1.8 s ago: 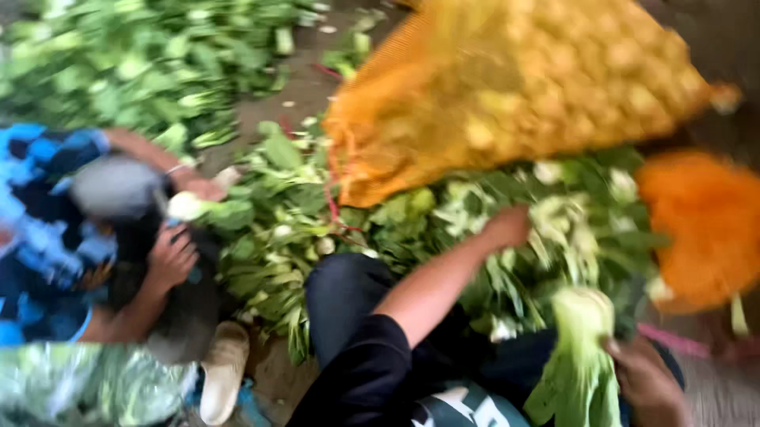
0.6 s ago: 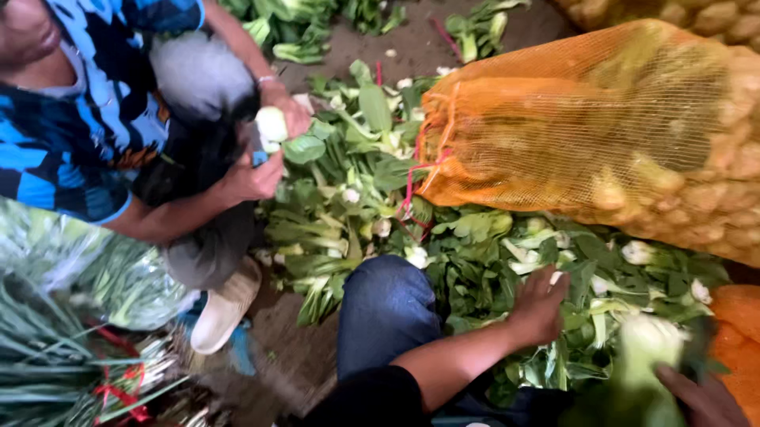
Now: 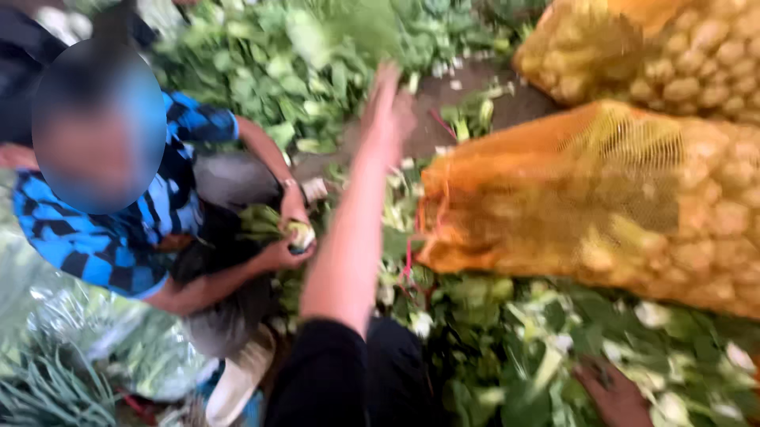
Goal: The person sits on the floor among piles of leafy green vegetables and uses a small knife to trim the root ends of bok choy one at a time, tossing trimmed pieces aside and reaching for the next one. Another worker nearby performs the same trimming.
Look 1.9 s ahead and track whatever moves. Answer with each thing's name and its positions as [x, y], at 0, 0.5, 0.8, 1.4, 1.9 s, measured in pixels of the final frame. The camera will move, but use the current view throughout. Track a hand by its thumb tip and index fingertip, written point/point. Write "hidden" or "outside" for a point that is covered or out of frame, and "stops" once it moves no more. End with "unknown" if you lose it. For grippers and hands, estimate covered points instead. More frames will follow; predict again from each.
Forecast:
small knife with teal handle: [602, 374] [635, 406] outside outside outside
round-stemmed bok choy: hidden hidden hidden [532, 336] outside
left hand: [390, 102]/[406, 97] [512, 347]/[519, 332] [508, 322]/[497, 285] [520, 359]/[522, 313] outside
right hand: [576, 369]/[582, 358] [618, 414]/[624, 403] outside/[623, 424] outside outside

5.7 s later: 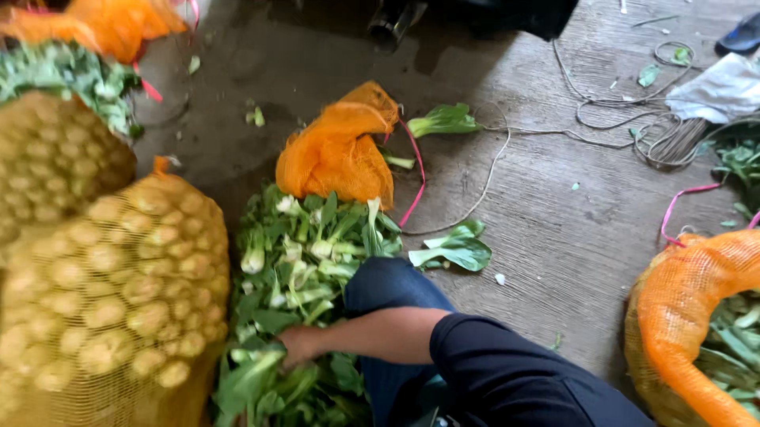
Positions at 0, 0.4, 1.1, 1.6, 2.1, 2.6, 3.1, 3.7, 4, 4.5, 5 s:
small knife with teal handle: hidden [258, 325] [281, 371] [301, 407] [299, 343] [314, 372] [311, 308] [304, 350] [310, 335] [307, 384] [312, 351]
small bok choy: hidden hidden [270, 412] [281, 417] [273, 419] [291, 401] [306, 350] [300, 381] [294, 406] [299, 408] [292, 406]
left hand: [264, 422]/[246, 403] outside/[263, 410] [300, 407]/[263, 390] [305, 421]/[265, 407] [297, 418]/[261, 409] [294, 422]/[260, 397] [260, 361]/[232, 364] [309, 380]/[283, 382] [304, 405]/[280, 392] [312, 409]/[287, 403] [308, 413]/[278, 401]
right hand: [273, 382]/[265, 360] [247, 365]/[257, 353] [286, 415]/[257, 387] [321, 381]/[289, 378] [315, 347]/[301, 336] [321, 401]/[282, 375] [315, 354]/[305, 342] [319, 380]/[312, 375] [318, 346]/[305, 331] [326, 373]/[300, 365] [332, 354]/[318, 343]

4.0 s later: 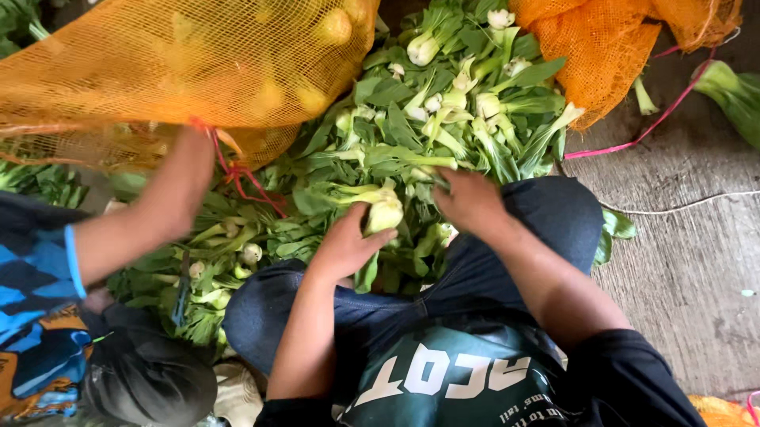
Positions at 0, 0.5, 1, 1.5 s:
small knife with teal handle: [435, 178] [407, 217] [425, 192] [439, 136]
small bok choy: [381, 221] [385, 226] [389, 225] [404, 225]
left hand: [392, 230]/[376, 197] [395, 239]/[377, 212] [398, 243]/[381, 208] [387, 201]/[387, 193]
right hand: [434, 194]/[433, 170] [428, 225]/[417, 198] [439, 212]/[435, 191] [425, 162]/[424, 153]

